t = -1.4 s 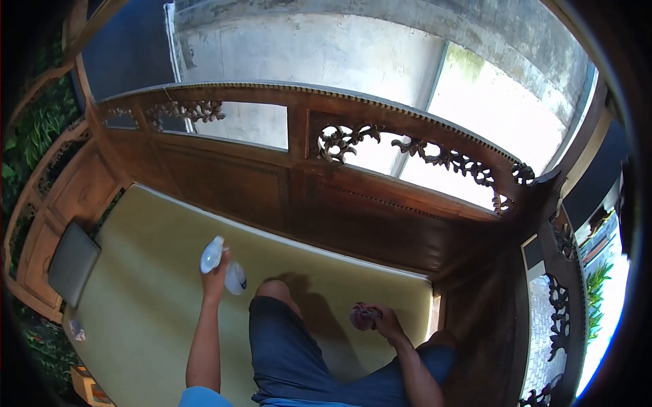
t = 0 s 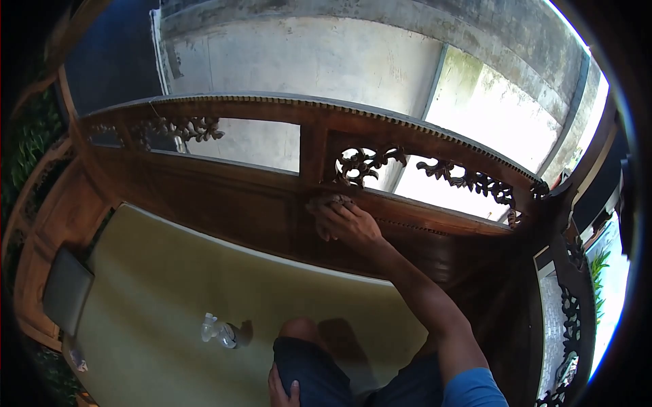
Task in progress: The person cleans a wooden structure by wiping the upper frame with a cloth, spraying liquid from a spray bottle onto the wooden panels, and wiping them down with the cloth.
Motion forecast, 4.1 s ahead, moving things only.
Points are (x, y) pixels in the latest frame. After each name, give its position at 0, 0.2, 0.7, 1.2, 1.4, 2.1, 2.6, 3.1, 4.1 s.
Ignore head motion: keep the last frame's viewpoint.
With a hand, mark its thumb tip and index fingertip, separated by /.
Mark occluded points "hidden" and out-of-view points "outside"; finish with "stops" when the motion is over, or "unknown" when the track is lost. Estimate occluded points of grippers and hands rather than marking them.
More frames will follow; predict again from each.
reddish patterned cloth: (325, 215) (371, 224) (320, 145) (344, 213) (362, 217) (396, 182) (321, 129) (462, 174) (468, 189)
left hand: (294, 381)/(275, 364) (294, 377)/(275, 362) (288, 376)/(267, 363) (286, 374)/(266, 363) (280, 372)/(263, 362) (281, 366)/(263, 355) unknown
right hand: (336, 227)/(321, 216) (380, 237)/(371, 225) (338, 173)/(329, 140) (347, 227)/(337, 203) (355, 236)/(348, 210) (396, 199)/(395, 167) (330, 171)/(318, 142) (468, 186)/(467, 163) (471, 206)/(482, 181)

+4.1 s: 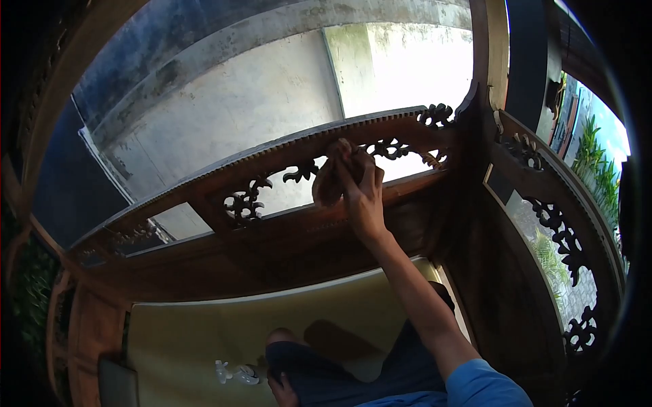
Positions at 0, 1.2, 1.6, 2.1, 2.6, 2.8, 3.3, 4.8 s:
reddish patterned cloth: (333, 173) (265, 237) (234, 208) (310, 218) (326, 202) (183, 198) (234, 173) (395, 125)
left hand: (283, 372)/(271, 367) (279, 381)/(266, 376) (276, 385)/(265, 381) unknown
right hand: (350, 185)/(340, 158) (282, 240)/(271, 211) (252, 221)/(236, 192) (323, 221)/(313, 203) (336, 204)/(326, 179) (201, 193)/(178, 176) (245, 164)/(227, 152) (396, 134)/(383, 98)

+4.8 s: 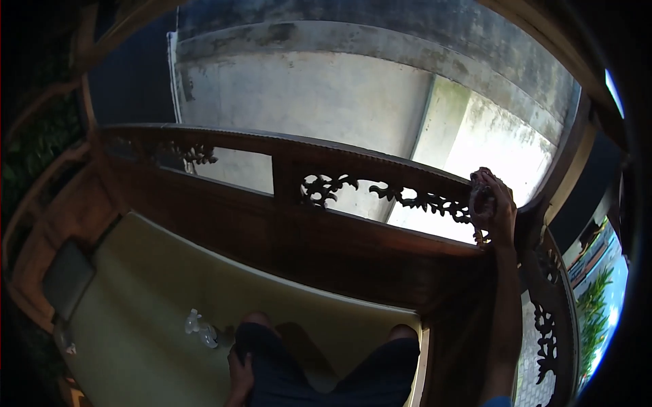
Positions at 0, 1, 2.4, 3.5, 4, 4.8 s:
clear spray bottle with white nozzle: (203, 330) (203, 330) (200, 326) (198, 279) (178, 240) (168, 241)
reddish patterned cloth: (481, 198) (249, 152) (389, 275) (307, 327) (218, 327) (209, 280)
left hand: (246, 355)/(234, 345) (224, 381)/(195, 374) (216, 325)/(195, 320) (183, 245)/(184, 241) (173, 219)/(180, 213) (165, 224)/(169, 220)
right hand: (476, 205)/(484, 174) (270, 144)/(243, 126) (396, 280)/(398, 262) (319, 325)/(302, 314) (227, 326)/(223, 310) (213, 275)/(206, 270)

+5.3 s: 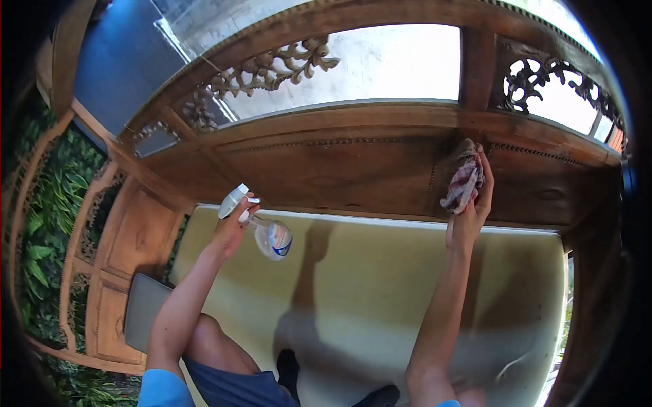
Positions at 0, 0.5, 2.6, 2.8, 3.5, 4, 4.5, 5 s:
clear spray bottle with white nozzle: (264, 231) (263, 261) (257, 306) (261, 306) (254, 294) (261, 299) (257, 302) (264, 311)
reddish patterned cloth: (463, 180) (445, 152) (281, 132) (447, 109) (438, 172) (423, 216) (432, 193) (420, 228)
left hand: (243, 199)/(248, 194) (266, 257)/(272, 244) (245, 336)/(263, 335) (248, 328)/(267, 324) (250, 297)/(259, 289) (253, 298)/(263, 289) (246, 299)/(255, 290) (252, 317)/(268, 311)
right hand: (463, 178)/(477, 153) (430, 156)/(474, 150) (287, 145)/(284, 135) (436, 117)/(458, 96) (429, 187)/(442, 166) (419, 219)/(436, 209) (424, 202)/(438, 187) (421, 233)/(432, 224)

